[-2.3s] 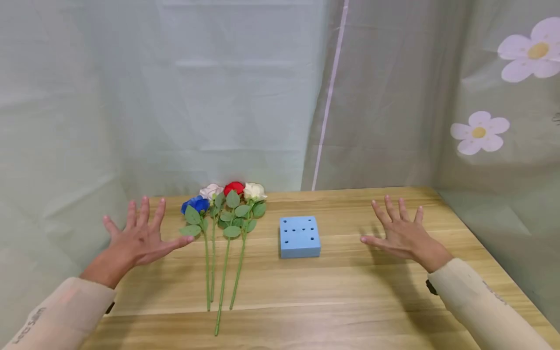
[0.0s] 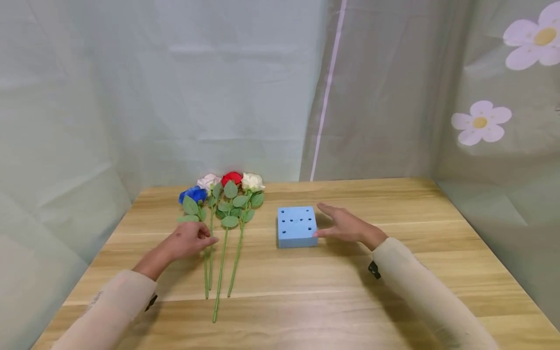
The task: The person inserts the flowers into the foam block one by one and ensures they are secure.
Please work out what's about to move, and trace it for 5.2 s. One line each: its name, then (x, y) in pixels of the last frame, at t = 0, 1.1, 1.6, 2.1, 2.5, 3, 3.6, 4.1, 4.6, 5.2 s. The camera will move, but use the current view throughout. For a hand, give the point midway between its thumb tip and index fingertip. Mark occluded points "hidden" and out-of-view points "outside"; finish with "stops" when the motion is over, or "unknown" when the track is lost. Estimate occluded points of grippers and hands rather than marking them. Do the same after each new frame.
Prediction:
cream white rose: (244, 213) (244, 213) (244, 213) (244, 214) (245, 214) (250, 213) (257, 203) (266, 189) (276, 177) (279, 160)
left hand: (204, 241) (220, 241) (227, 243) (231, 247) (231, 249) (234, 245) (242, 236) (252, 223) (261, 215) (266, 201)
right hand: (307, 219) (298, 223) (298, 223) (298, 223) (298, 222) (298, 224) (298, 224) stops

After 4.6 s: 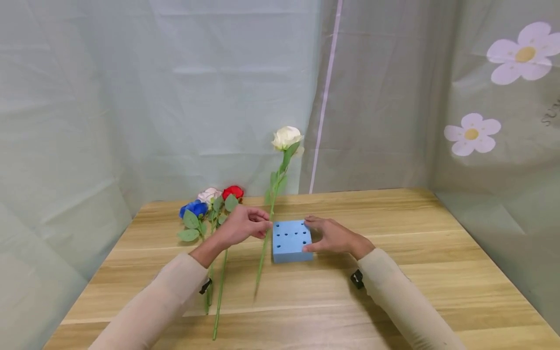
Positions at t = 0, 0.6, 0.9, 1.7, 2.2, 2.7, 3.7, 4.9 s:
cream white rose: (276, 188) (278, 172) (282, 164) (287, 156) (289, 153) (296, 162) (303, 166) (309, 175)
left hand: (261, 225) (266, 211) (271, 205) (279, 193) (282, 189) (290, 196) (296, 198) (299, 207)

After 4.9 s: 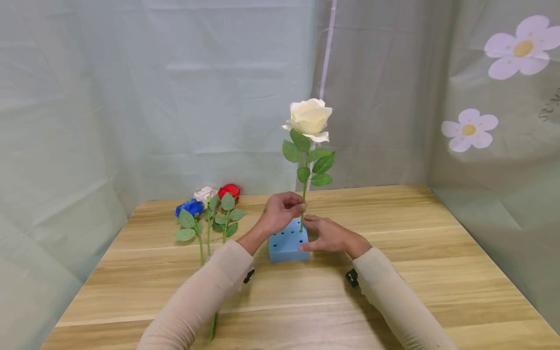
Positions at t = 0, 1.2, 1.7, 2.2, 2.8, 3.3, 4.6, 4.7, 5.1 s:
left hand: (296, 205) (289, 204) (271, 213) (257, 225) (249, 232) (238, 234) (220, 236) (219, 237) (214, 241)

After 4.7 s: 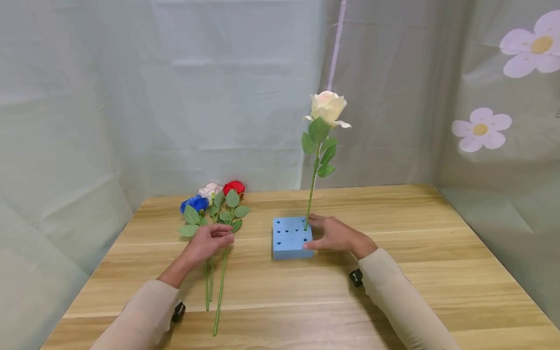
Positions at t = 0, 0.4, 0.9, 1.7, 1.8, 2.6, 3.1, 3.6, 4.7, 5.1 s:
red rose: (227, 249) (229, 236) (229, 236) (231, 236) (231, 236) (237, 228) (243, 222) (245, 210) (255, 191) (256, 187)
left hand: (223, 234) (219, 238) (217, 244) (220, 250) (220, 250) (225, 245) (231, 239) (234, 229) (245, 216) (247, 214)

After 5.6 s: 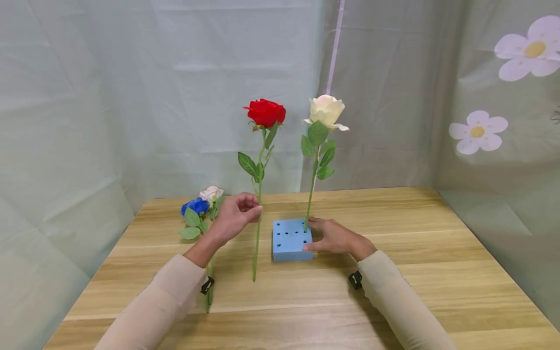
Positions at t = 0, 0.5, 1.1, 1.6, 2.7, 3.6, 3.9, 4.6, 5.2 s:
red rose: (260, 178) (259, 166) (270, 157) (271, 147) (282, 148) (287, 150) (289, 151) (293, 158) (293, 159)
left hand: (251, 208) (251, 198) (263, 190) (266, 183) (279, 180) (284, 180) (284, 181) (288, 188) (288, 190)

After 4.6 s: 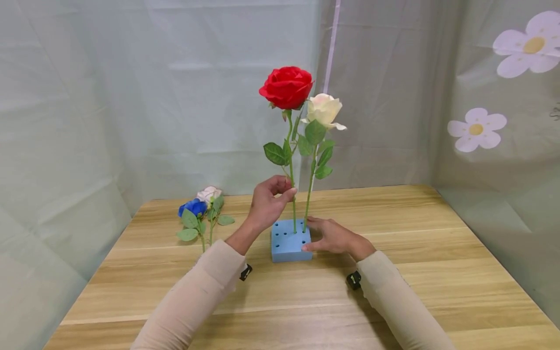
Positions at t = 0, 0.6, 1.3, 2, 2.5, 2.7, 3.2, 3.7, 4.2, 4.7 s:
left hand: (285, 188) (286, 191) (284, 191) (284, 190) (285, 191) (285, 190) (284, 191) (283, 190) (272, 201) (252, 211)

